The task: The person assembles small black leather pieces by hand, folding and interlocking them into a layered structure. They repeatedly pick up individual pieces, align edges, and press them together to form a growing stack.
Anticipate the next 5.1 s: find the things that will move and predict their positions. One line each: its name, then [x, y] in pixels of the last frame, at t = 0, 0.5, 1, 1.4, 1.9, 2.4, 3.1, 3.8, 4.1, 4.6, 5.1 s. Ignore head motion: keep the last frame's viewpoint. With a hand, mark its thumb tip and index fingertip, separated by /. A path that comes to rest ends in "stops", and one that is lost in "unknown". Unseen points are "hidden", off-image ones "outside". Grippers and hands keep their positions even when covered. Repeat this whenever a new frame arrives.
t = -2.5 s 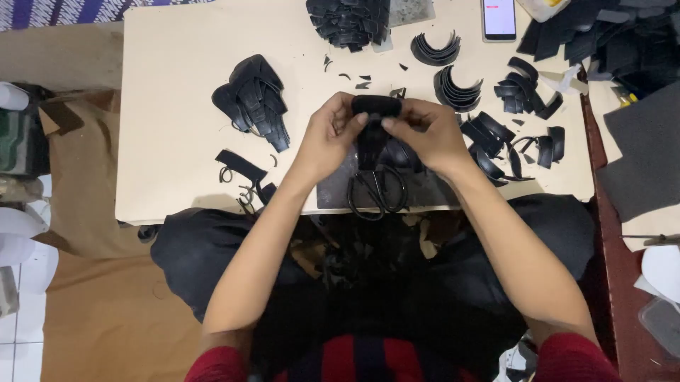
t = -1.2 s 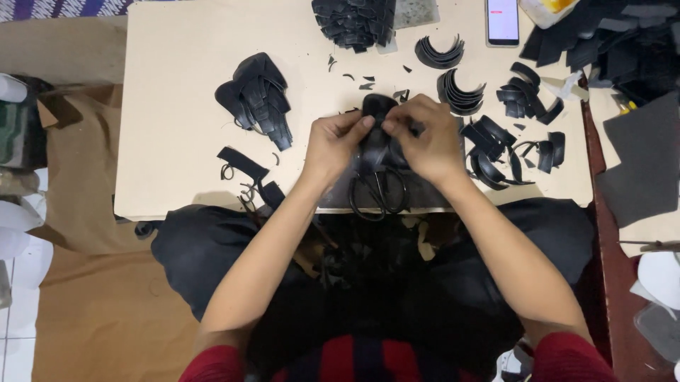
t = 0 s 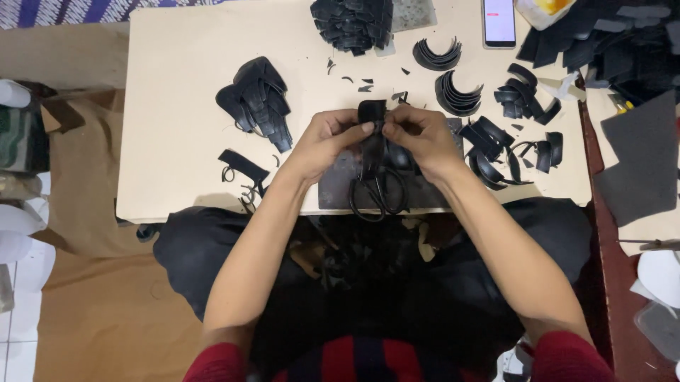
black leather tongue-shaped piece: [372, 134] [373, 131] [377, 126] [377, 125] [381, 121] [380, 116] [378, 115] [377, 124] [377, 123] [380, 120] [383, 111]
wide black leather strap: [395, 124] [399, 127] [409, 121] [398, 124] [394, 114] [380, 107] [376, 109] [380, 117] [379, 113] [380, 115] [383, 103]
left hand: [377, 128]/[379, 126] [373, 131]/[366, 113] [370, 113]/[377, 106] [367, 112]/[369, 110] [356, 103]/[358, 100] [334, 90]/[360, 92] [366, 109]/[359, 116] [366, 113]/[358, 116] [370, 122]/[360, 113] [356, 99]/[351, 104] [373, 115]/[354, 81]
right hand: [382, 123]/[385, 127] [382, 129]/[386, 121] [392, 122]/[400, 112] [399, 113]/[392, 106] [399, 121]/[403, 118] [392, 118]/[396, 107] [394, 109]/[402, 113] [397, 113]/[403, 119] [404, 109]/[407, 116] [403, 109]/[410, 114] [404, 100]/[409, 108]

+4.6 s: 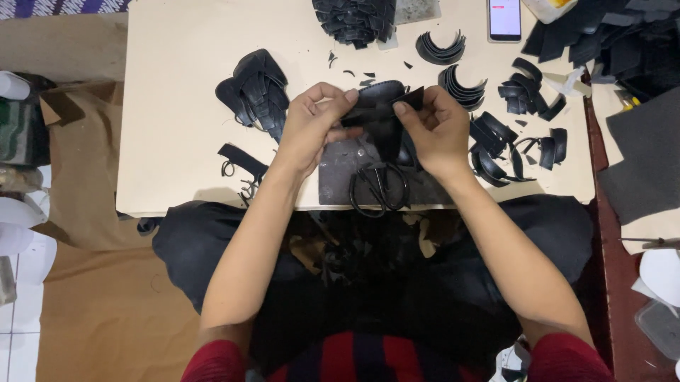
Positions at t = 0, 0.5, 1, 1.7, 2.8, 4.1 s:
black leather tongue-shaped piece: [382, 116] [385, 107] [387, 107] [382, 114] [379, 123] [395, 132]
wide black leather strap: [382, 110] [385, 98] [387, 100] [384, 107] [378, 113] [394, 125]
left hand: [358, 94]/[353, 99] [376, 111]/[356, 76] [367, 113]/[369, 101] [373, 120]/[374, 108] [379, 117]/[374, 118] [375, 121]/[382, 121]
right hand: [406, 104]/[413, 109] [407, 96]/[412, 103] [407, 98]/[415, 102] [404, 106]/[412, 109] [384, 121]/[400, 93] [415, 116]/[416, 108]

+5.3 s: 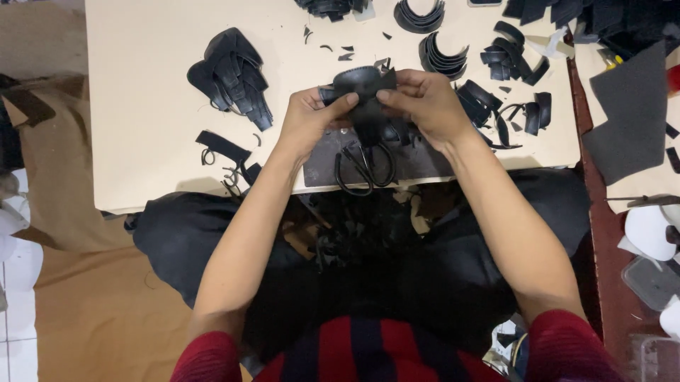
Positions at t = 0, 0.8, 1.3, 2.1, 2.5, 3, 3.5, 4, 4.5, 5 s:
black leather tongue-shaped piece: [363, 101] [354, 99] [347, 94] [362, 96] [334, 77] [322, 74] [337, 84] [373, 96] [350, 83] [349, 88]
wide black leather strap: [359, 90] [350, 91] [344, 83] [360, 84] [330, 66] [317, 66] [333, 75] [371, 89] [345, 77] [346, 80]
left hand: [354, 98]/[355, 98] [356, 96]/[347, 95] [359, 106]/[354, 95] [363, 105]/[361, 107] [330, 85]/[316, 88] [326, 86]/[326, 77] [335, 94]/[335, 85] [370, 118]/[376, 99] [349, 105]/[349, 87] [349, 106]/[343, 94]
right hand: [380, 96]/[375, 83] [365, 99]/[372, 81] [362, 91]/[372, 77] [371, 112]/[370, 111] [430, 59]/[426, 58] [488, 59]/[486, 53] [493, 73]/[492, 70] [468, 103]/[467, 99] [444, 104]/[442, 102] [462, 151]/[467, 141]

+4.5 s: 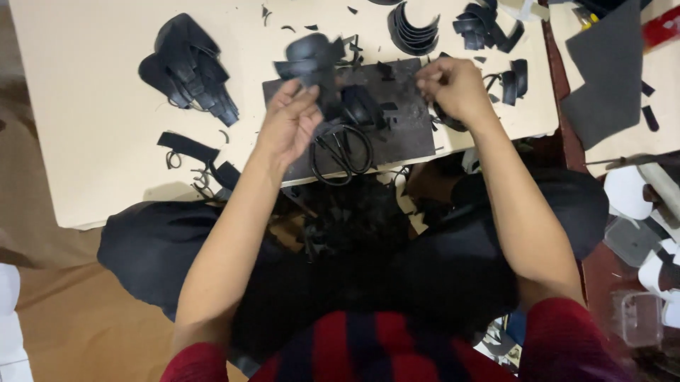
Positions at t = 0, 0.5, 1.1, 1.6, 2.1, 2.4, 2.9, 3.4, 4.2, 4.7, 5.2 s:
black leather tongue-shaped piece: [317, 68] [316, 74] [324, 72] [296, 70] [303, 36] [318, 43] [304, 49] [308, 51] [324, 70] [319, 58] [320, 59]
wide black leather strap: [310, 62] [312, 65] [318, 66] [290, 68] [286, 26] [312, 34] [296, 44] [300, 46] [319, 66] [310, 53] [316, 51]
curved black leather strap: [445, 108] [441, 105] [373, 75] [329, 81] [344, 37] [348, 47] [331, 59] [342, 69] [352, 77] [349, 66] [347, 73]
left hand: [317, 93]/[315, 73] [318, 93]/[310, 80] [324, 90]/[311, 91] [302, 79]/[306, 90] [304, 42]/[289, 55] [314, 53]/[314, 39] [307, 66]/[293, 75] [312, 67]/[299, 84] [319, 80]/[319, 82] [318, 75]/[308, 75] [319, 76]/[318, 76]
right hand: [419, 82]/[417, 80] [442, 130]/[446, 118] [372, 85]/[375, 81] [313, 84]/[321, 84] [317, 48]/[314, 42] [323, 60]/[330, 62] [329, 65]/[333, 52] [328, 63]/[327, 46] [335, 77]/[336, 81] [330, 62]/[334, 67] [328, 74]/[332, 65]

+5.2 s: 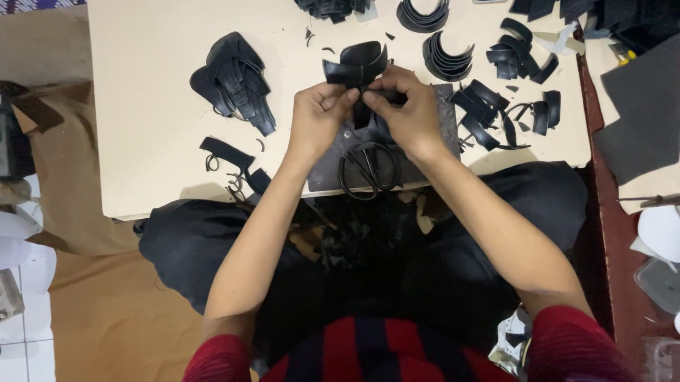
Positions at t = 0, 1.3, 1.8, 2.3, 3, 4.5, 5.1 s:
black leather tongue-shaped piece: [360, 80] [356, 72] [360, 73] [348, 64] [361, 57] [352, 84] [369, 95]
wide black leather strap: [357, 72] [353, 62] [364, 65] [347, 50] [360, 41] [345, 72] [366, 87]
curved black leather strap: [387, 94] [387, 90] [374, 84] [373, 71] [366, 69] [354, 92] [370, 105]
left hand: [357, 95]/[356, 95] [346, 85]/[328, 80] [349, 91]/[349, 82] [336, 81]/[338, 77] [324, 74]/[326, 72] [345, 80]/[348, 86] [381, 111]/[377, 95]
right hand: [367, 94]/[371, 86] [368, 89]/[373, 88] [379, 90]/[376, 83] [367, 91]/[374, 71] [377, 79]/[379, 70] [372, 85]/[390, 97] [390, 102]/[409, 90]

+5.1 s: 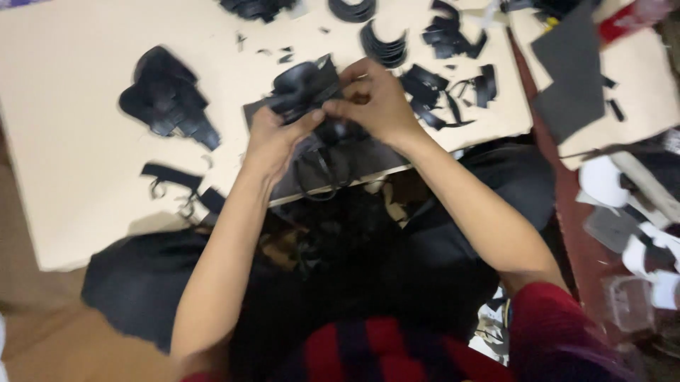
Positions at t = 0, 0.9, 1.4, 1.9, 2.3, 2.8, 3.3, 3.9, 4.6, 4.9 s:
black leather tongue-shaped piece: [306, 95] [264, 74] [260, 56] [256, 59] [264, 76] [277, 73] [282, 78] [258, 61] [258, 59] [258, 54]
wide black leather strap: [302, 88] [251, 62] [250, 43] [240, 49] [251, 69] [268, 60] [272, 64] [244, 50] [248, 55] [247, 47]
curved black leather strap: [309, 106] [267, 80] [266, 68] [259, 67] [269, 83] [280, 82] [283, 86] [265, 71] stops
short black leather strap: [477, 45] outside [297, 95] [298, 85] [298, 102] [303, 94] [312, 100] [297, 89] [305, 91] [299, 95]
left hand: [321, 111]/[315, 94] [272, 91]/[255, 67] [270, 87]/[260, 73] [278, 86]/[266, 76] [289, 99]/[284, 97] [292, 100]/[288, 95] [292, 104]/[287, 99] [285, 88]/[280, 80] [288, 93]/[278, 90] [286, 88]/[280, 84]
right hand: [329, 100]/[347, 85] outside [293, 97]/[314, 92] [295, 85]/[300, 75] [291, 97]/[298, 91] [292, 97]/[297, 100] [292, 101]/[300, 100] [297, 90]/[299, 101] [299, 85]/[295, 77] [296, 83]/[290, 76]

